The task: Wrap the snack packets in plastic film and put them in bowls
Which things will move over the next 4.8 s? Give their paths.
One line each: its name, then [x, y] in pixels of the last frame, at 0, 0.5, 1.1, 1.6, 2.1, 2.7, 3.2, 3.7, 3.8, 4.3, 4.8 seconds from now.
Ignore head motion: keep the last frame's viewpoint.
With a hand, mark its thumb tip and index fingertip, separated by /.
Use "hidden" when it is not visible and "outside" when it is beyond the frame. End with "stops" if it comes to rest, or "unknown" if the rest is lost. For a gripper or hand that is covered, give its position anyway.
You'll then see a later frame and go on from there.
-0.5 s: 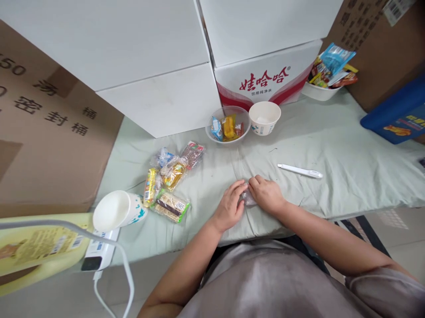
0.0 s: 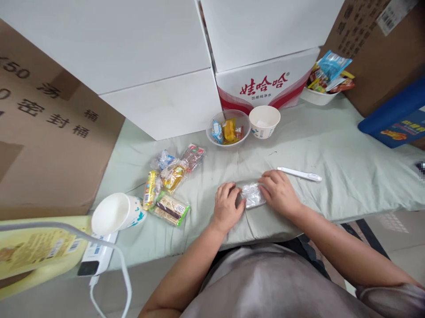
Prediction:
clear plastic film: [253, 194] [264, 124] hidden hidden hidden hidden hidden hidden hidden hidden hidden
clear plastic film: [163, 161] [163, 161] [163, 161] [163, 161] [166, 159] [246, 192] [255, 190] [231, 190] [231, 190] [242, 213] [243, 214]
blue and yellow snack packets: [165, 161] [165, 161] [165, 161] [165, 161] [166, 159] [247, 194] [248, 192] [246, 193] [246, 193] [246, 194] [244, 186]
left hand: [243, 198]/[242, 191] [239, 197]/[241, 193] [238, 195]/[240, 194] [213, 186]/[212, 174] [167, 160]/[162, 158] [243, 195]/[238, 190] [240, 200]/[237, 192] [194, 198]/[193, 198] [198, 207]/[196, 206] [233, 214]/[233, 214] [242, 194]/[245, 179]
right hand: [259, 187]/[257, 184] [266, 132]/[262, 129] [257, 125]/[258, 124] [291, 177]/[289, 176] [293, 180]/[290, 177] [286, 184]/[279, 178] [284, 184]/[276, 180] [264, 200]/[259, 190] [263, 200]/[259, 189] [270, 235]/[268, 234] [257, 183]/[248, 177]

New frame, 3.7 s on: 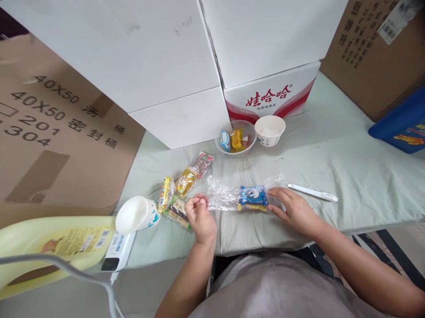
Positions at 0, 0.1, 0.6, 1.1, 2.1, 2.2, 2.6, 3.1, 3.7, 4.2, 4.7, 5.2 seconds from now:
clear plastic film: [238, 195] [238, 195] [248, 218] [250, 219] [249, 202] [249, 202] [249, 202] [251, 200] [252, 209] [250, 203] stops
blue and yellow snack packets: [252, 199] [253, 199] [252, 200] [251, 192] [247, 144] [244, 149] [244, 152] stops
left hand: [203, 203]/[202, 203] [206, 211]/[205, 209] [239, 219]/[239, 219] [249, 200]/[251, 185] [238, 148]/[240, 143] [235, 151]/[238, 148] [234, 152]/[234, 146] [225, 213]/[227, 209] [216, 229]/[219, 228] [215, 202]/[209, 193] [248, 217]/[254, 214] [255, 219]/[252, 195]
right hand: [270, 206]/[265, 196] [269, 206]/[265, 195] [277, 241]/[274, 241] [263, 189]/[254, 183] [262, 188]/[256, 185] [262, 187]/[257, 183] [263, 187]/[258, 180] [277, 192]/[273, 184] [293, 214]/[290, 217] [283, 192]/[283, 183] [282, 192]/[282, 184] [277, 194]/[276, 182]

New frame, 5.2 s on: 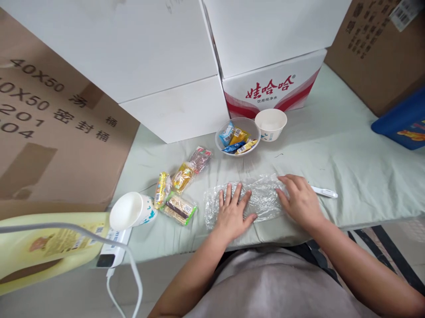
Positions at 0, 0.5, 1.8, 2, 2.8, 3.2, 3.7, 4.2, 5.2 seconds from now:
clear plastic film: [248, 198] [243, 202] [246, 203] [246, 203] [247, 206] [265, 210] [262, 209] [263, 201] [259, 186]
left hand: [254, 215]/[251, 191] [226, 230]/[223, 207] [210, 201]/[210, 198] [214, 200]/[213, 194] [275, 245]/[277, 225] [275, 242]/[271, 211] [263, 216]/[264, 201] [259, 211]/[256, 195] [258, 207]/[258, 196]
right hand: [276, 191]/[275, 178] [271, 214]/[266, 194] [280, 196]/[276, 189] [278, 198]/[275, 190] [288, 235]/[277, 229] [288, 219]/[276, 217] [249, 193]/[244, 184] [252, 182]/[254, 181] [258, 180]/[254, 178]

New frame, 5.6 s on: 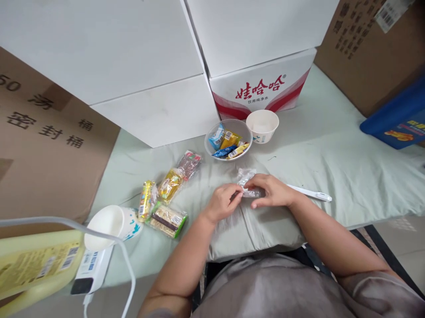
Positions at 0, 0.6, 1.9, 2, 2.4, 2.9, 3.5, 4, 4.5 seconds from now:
clear plastic film: [247, 184] [247, 188] [262, 135] [260, 115] hidden hidden hidden hidden hidden
clear plastic film: [189, 164] [189, 164] [189, 164] [189, 164] [189, 164] [189, 164] [190, 159] [240, 212] [252, 210]
dark red snack packet: [190, 163] [190, 163] [190, 163] [190, 163] [190, 163] [190, 163] [191, 159] [241, 212] [251, 211]
left hand: [241, 194]/[244, 195] [241, 191]/[241, 180] [233, 184]/[234, 183] [234, 184]/[235, 183] [234, 185]/[235, 183] [231, 183]/[233, 182] [192, 163]/[190, 155] [240, 206]/[239, 194] [233, 203]/[234, 200]
right hand: [249, 199]/[245, 188] [253, 186]/[248, 180] [263, 142]/[258, 140] [263, 123]/[261, 121] [249, 135]/[252, 132] [273, 160]/[271, 157] [289, 194]/[286, 186] [290, 192]/[287, 185] [280, 205]/[269, 200]

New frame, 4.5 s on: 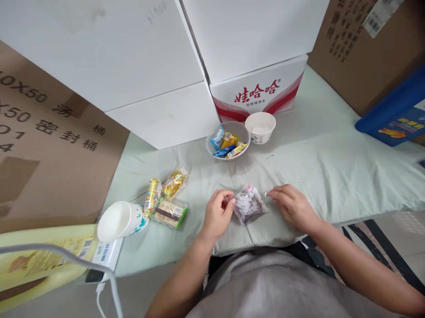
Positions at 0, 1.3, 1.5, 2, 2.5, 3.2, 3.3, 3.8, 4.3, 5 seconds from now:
clear plastic film: [249, 205] [246, 198] [248, 200] [247, 217] [248, 213] [246, 210] [246, 210] [246, 210] [242, 204] [254, 213]
dark red snack packet: [249, 206] [248, 197] [249, 198] [253, 200] [259, 204] [232, 115] [236, 122] [237, 129] stops
left hand: [232, 198]/[233, 196] [204, 208]/[201, 205] [221, 213]/[225, 210] [245, 208]/[251, 196] [256, 215]/[253, 189] [223, 119]/[228, 117] [232, 120]/[237, 123] [244, 130]/[249, 127] [225, 185]/[224, 177] [218, 239]/[222, 240]
right hand: [276, 200]/[266, 195] [296, 193]/[290, 190] [287, 199]/[281, 191] [267, 202]/[262, 195] [265, 186]/[258, 177] [261, 187]/[256, 184] [261, 186]/[257, 184] [259, 191]/[254, 184] [257, 196]/[253, 183] [296, 234]/[285, 230]

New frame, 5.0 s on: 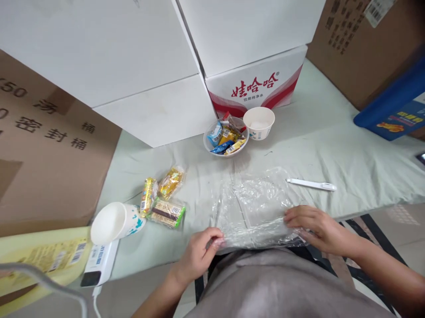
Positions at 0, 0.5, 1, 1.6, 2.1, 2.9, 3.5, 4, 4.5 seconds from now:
clear plastic film: [254, 210] [254, 197] [254, 198] [254, 196] [253, 200] [248, 192] [252, 188] [256, 210] [238, 200]
left hand: [218, 238]/[222, 239] [222, 192]/[222, 187] [252, 205]/[253, 193] [249, 209]/[247, 188] [220, 228]/[227, 225] [213, 189]/[210, 185] [241, 209]/[236, 186] [272, 246]/[276, 218] [250, 231]/[236, 206]
right hand: [296, 230]/[285, 227] [283, 187]/[282, 177] [285, 188]/[282, 178] [264, 208]/[261, 186] [295, 217]/[287, 209] [282, 184]/[281, 181] [275, 207]/[273, 182] [294, 235]/[284, 236] [239, 192]/[232, 185]

